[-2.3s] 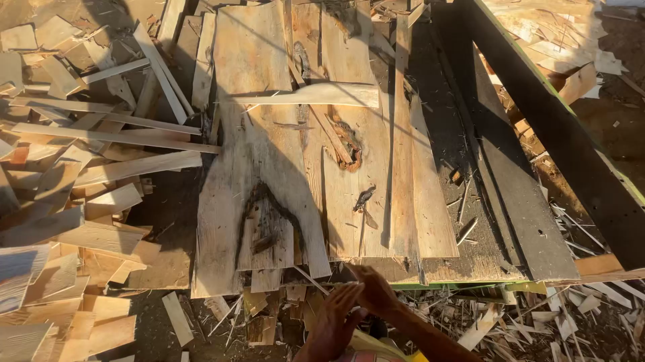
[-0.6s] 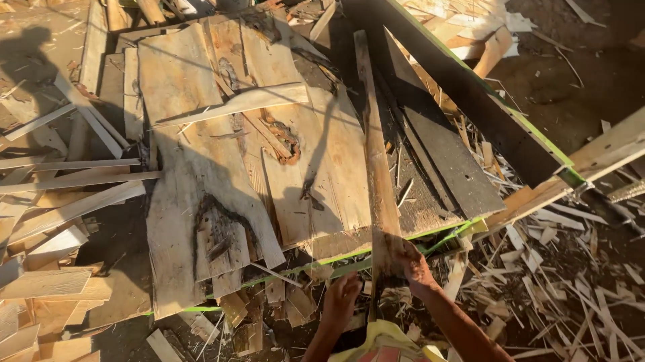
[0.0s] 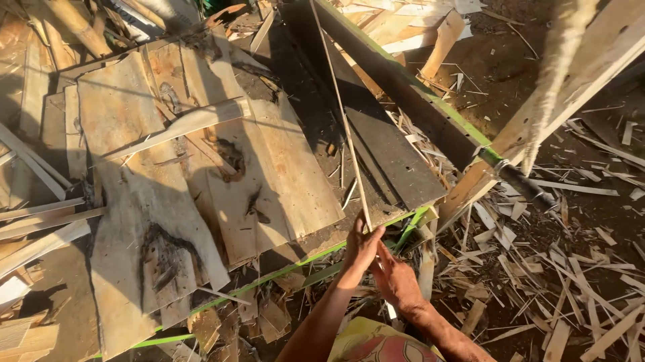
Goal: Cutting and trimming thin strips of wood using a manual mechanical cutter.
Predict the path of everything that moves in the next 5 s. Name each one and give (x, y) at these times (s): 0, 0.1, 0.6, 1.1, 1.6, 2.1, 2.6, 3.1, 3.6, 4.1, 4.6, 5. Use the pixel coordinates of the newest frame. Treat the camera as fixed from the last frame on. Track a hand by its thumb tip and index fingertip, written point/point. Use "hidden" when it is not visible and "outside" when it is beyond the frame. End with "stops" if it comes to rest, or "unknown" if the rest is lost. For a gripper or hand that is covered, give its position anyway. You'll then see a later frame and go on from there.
long narrow wood veneer strip: (346, 131) (361, 135) (430, 160) (404, 150) (432, 104) (424, 98) (416, 103) (409, 103) (405, 110) (407, 107) (421, 106) (408, 107)
green cutter blade lever: (413, 96) (413, 96) (413, 96) (413, 96) (438, 95) (426, 102) (428, 105) (421, 107) (419, 115) (421, 110) (433, 102) (428, 95)
left hand: (385, 226)/(366, 211) (381, 225)/(374, 219) (427, 263)/(419, 248) (420, 252)/(401, 232) (445, 205)/(421, 189) (431, 181)/(411, 163) (426, 183)/(408, 163) (420, 181)/(405, 161) (418, 186)/(402, 165) (419, 184)/(404, 170) (426, 186)/(424, 187) (416, 208)/(413, 209)
right hand: (382, 264)/(385, 243) (386, 263)/(391, 239) (470, 275)/(466, 260) (495, 252)/(484, 240) (553, 183)/(532, 170) (532, 208)/(514, 176) (520, 207)/(513, 178) (512, 214)/(507, 184) (517, 223)/(504, 205) (500, 217)/(497, 194) (512, 199)/(508, 182) (524, 203)/(510, 182)

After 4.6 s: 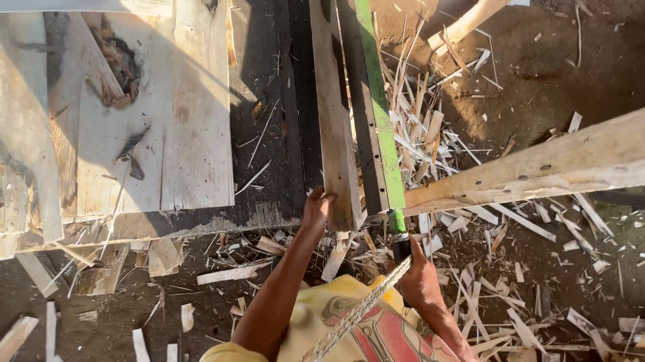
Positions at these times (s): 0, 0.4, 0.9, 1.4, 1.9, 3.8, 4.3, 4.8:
long narrow wood veneer strip: (334, 111) (312, 106) (285, 119) (284, 122) (285, 121) (252, 150) (235, 148) (293, 156)
green cutter blade lever: (373, 101) (368, 90) (368, 87) (375, 85) (374, 85) (367, 86) stops
left hand: (334, 194)/(335, 192) (312, 213)/(311, 211) (278, 229)/(257, 217) (274, 225)/(297, 221) (282, 228)/(288, 218) unknown
right hand: (388, 262)/(402, 237) (398, 271)/(403, 239) (391, 267)/(407, 239) (397, 265)/(411, 240) (397, 263)/(410, 238) (243, 187)/(252, 175) (222, 209)/(229, 187) (202, 176)/(216, 173)

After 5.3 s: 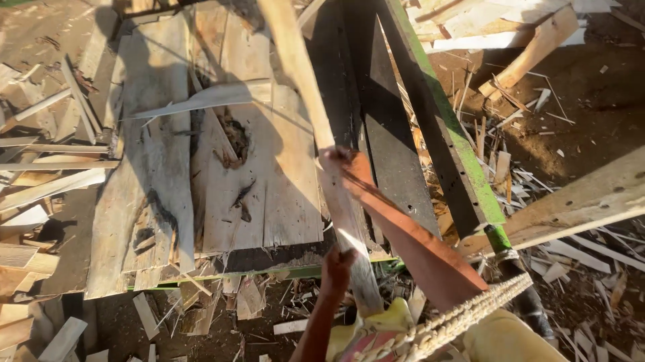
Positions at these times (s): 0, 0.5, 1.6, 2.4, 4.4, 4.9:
long narrow wood veneer strip: (326, 151) (370, 155) (375, 175) (361, 189) (330, 177) (351, 157)
left hand: (355, 250)/(350, 246) (379, 235)/(381, 236) (373, 258)/(375, 257) (334, 303)/(337, 300) unknown
right hand: (325, 156)/(325, 158) (391, 243)/(388, 245) (506, 244)/(504, 242) (403, 250)/(402, 242) (321, 253)/(321, 247) (364, 239)/(368, 233)

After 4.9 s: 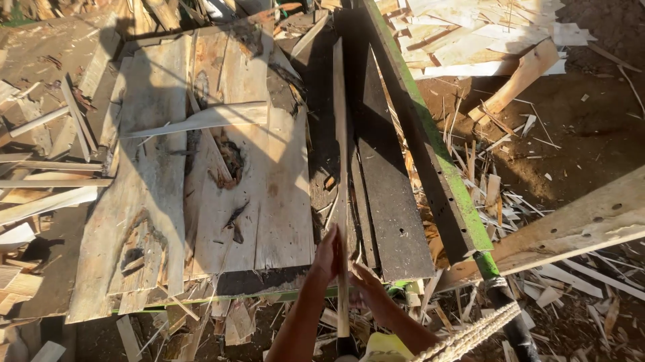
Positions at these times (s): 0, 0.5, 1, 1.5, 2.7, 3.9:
long narrow wood veneer strip: (342, 186) (367, 184) (388, 183) stops
green cutter blade lever: (428, 146) (428, 146) (428, 146) (428, 146) (427, 151) (416, 164)
left hand: (334, 229)/(346, 235) (368, 264)/(379, 263) (403, 269)/(396, 265) (411, 291)/(394, 267) (415, 289)/(398, 265) (414, 277)/(396, 253)
right hand: (350, 269)/(355, 262) (390, 289)/(391, 274) (415, 305)/(406, 304) (459, 291)/(443, 288) (483, 316)/(487, 274) (470, 317)/(481, 278)

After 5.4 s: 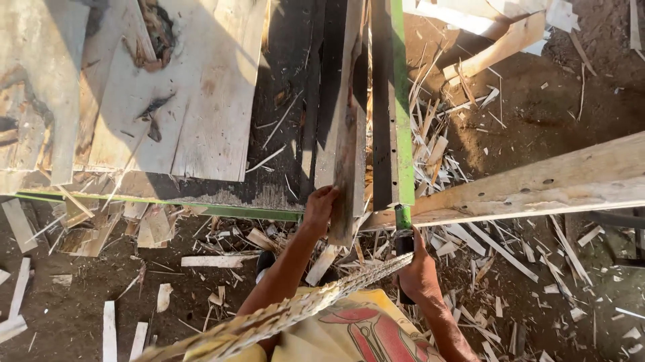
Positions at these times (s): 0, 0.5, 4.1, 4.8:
green cutter blade lever: (393, 101) (410, 95) outside outside
right hand: (403, 265)/(413, 225) (407, 256)/(416, 229) outside (164, 228)/(170, 218)

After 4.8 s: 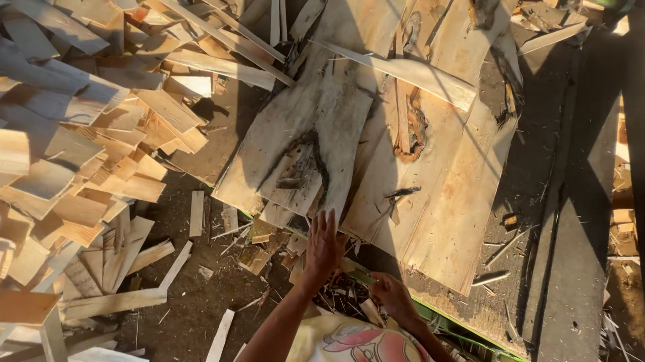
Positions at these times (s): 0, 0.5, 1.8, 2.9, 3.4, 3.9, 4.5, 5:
green cutter blade lever: (635, 111) (635, 111) (635, 111) (635, 111) (635, 111) outside outside outside
tapered pale wood veneer piece: (408, 72) (408, 72) (430, 79) (508, 255) (584, 331) (612, 303) (585, 276) (603, 283)
left hand: (346, 235)/(331, 210) (353, 191)/(338, 169) (344, 184)/(327, 164) (458, 285)/(453, 287) (514, 344)/(504, 333) (533, 327)/(535, 292) (531, 305)/(527, 274) (551, 285)/(549, 303)
right hand: (372, 286)/(371, 276) (365, 275)/(367, 267) (448, 135)/(448, 123) (471, 331)/(482, 318) outside outside outside outside

